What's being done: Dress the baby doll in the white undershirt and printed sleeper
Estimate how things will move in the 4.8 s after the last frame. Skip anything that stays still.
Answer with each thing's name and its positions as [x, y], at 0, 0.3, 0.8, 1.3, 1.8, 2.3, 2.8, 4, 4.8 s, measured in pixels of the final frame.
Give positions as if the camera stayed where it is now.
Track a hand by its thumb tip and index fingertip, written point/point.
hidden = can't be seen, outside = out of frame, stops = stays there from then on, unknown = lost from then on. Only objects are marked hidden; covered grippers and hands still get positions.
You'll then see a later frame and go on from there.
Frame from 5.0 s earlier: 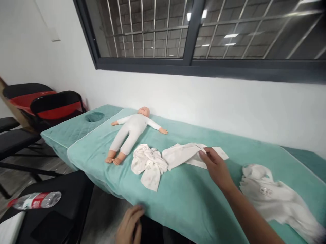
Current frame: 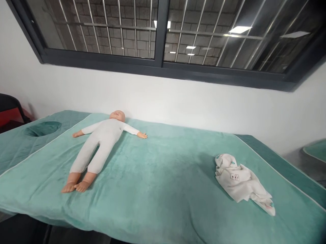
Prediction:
printed long-sleeved baby top: [243, 184] [243, 184] [243, 184] [217, 166] [204, 190] [152, 234] [137, 227] [189, 185] [170, 165]
printed baby pants: hidden hidden hidden hidden hidden [202, 165] [253, 181] stops

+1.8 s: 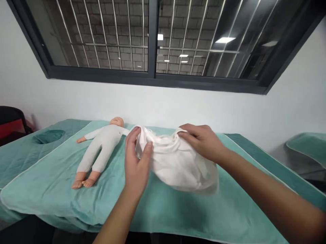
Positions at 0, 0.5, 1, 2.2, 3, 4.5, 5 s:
printed long-sleeved baby top: [176, 161] [144, 188] [135, 185] [173, 166] [165, 162] [163, 158] [168, 157]
printed baby pants: hidden [189, 157] [233, 169] [230, 166] stops
left hand: [149, 141]/[139, 128] [136, 143]/[139, 141] [135, 146]/[139, 148] [134, 148]/[131, 151] [146, 145]/[145, 140] [152, 160]/[159, 155] [156, 174]/[158, 174]
right hand: [178, 133]/[177, 137] [169, 167]/[166, 152] [226, 162]/[225, 164] [206, 149]/[205, 154] [185, 146]/[182, 141] [168, 156]/[167, 150] [186, 177]/[183, 175]

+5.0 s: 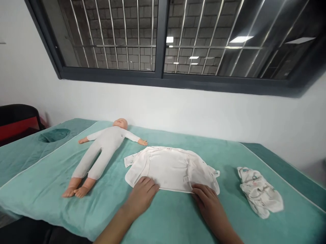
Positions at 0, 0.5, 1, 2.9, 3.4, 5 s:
baby doll: [109, 141] [109, 141] [109, 141] [125, 136] [184, 164] [181, 168]
printed long-sleeved baby top: [172, 169] [170, 174] [171, 175] [159, 171] [159, 171] [158, 175]
left hand: [157, 190]/[160, 190] [131, 160]/[128, 157] [122, 150]/[122, 149] [112, 135]/[120, 137] [176, 168]/[173, 161] [154, 150]/[154, 151]
right hand: [194, 197]/[190, 194] [212, 168]/[214, 170] [220, 160]/[220, 159] [134, 118]/[132, 124] [183, 140]/[180, 139] [194, 153]/[197, 164]

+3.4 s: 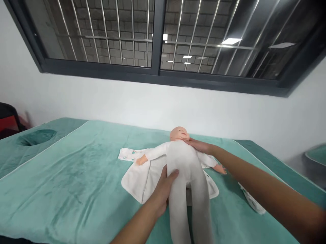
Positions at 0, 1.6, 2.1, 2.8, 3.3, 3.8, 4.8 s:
baby doll: [183, 164] [180, 169] [180, 166] [173, 168] [173, 168] [173, 168] [164, 168]
printed long-sleeved baby top: [158, 175] [157, 177] [155, 175] [163, 158] [161, 159] [163, 164] [183, 178]
left hand: [177, 170]/[173, 162] [153, 151]/[152, 152] [160, 150]/[159, 152] [185, 157]/[183, 154] [164, 176]/[166, 175] [184, 179]/[186, 176] [184, 150]/[189, 148]
right hand: [183, 140]/[178, 139] [193, 152]/[197, 164] [189, 159]/[189, 161] [182, 161]/[178, 159] [182, 161]/[180, 157] [183, 163]/[181, 157] [194, 158]/[192, 159]

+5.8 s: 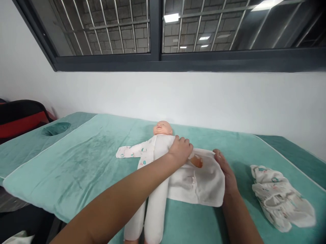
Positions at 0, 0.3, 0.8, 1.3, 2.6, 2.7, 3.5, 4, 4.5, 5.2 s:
printed long-sleeved baby top: [188, 178] [191, 180] [186, 174] [158, 171] [153, 151] [154, 152] [160, 157] stops
printed baby pants: [279, 197] [279, 197] [279, 197] [279, 197] [279, 197] [279, 197] [279, 197] [265, 191] [158, 201] outside
left hand: [188, 155]/[188, 149] [197, 163]/[192, 155] [192, 147]/[195, 147] [158, 144]/[165, 145] [152, 148]/[151, 148] [150, 147]/[149, 147] [144, 146]/[142, 145] [140, 155]/[141, 156] [151, 161]/[151, 163] [131, 186]/[138, 178]
right hand: [214, 155]/[208, 159] [208, 157]/[204, 154] [202, 176]/[191, 156] [192, 170]/[183, 164] [173, 168]/[166, 162] [172, 172]/[164, 165] [204, 185]/[202, 181] [268, 203]/[260, 197] [159, 157]/[158, 152] [150, 153]/[155, 170]

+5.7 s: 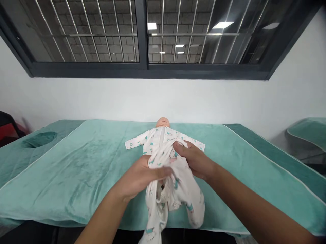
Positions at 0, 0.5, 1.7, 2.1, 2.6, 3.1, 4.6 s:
printed baby pants: [172, 186] [164, 191] [172, 210] [171, 192] [168, 176] [158, 169] [147, 178]
left hand: [172, 169]/[173, 164] [172, 192]/[176, 181] [165, 200]/[166, 194] [170, 178]/[170, 179] [171, 152]/[169, 148] [147, 142]/[149, 145] [149, 156]/[152, 155]
right hand: [174, 141]/[162, 149] [182, 162]/[165, 165] [178, 201]/[176, 204] [182, 180]/[180, 182] [179, 154]/[177, 155] [180, 162]/[180, 161] [157, 160]/[152, 163]

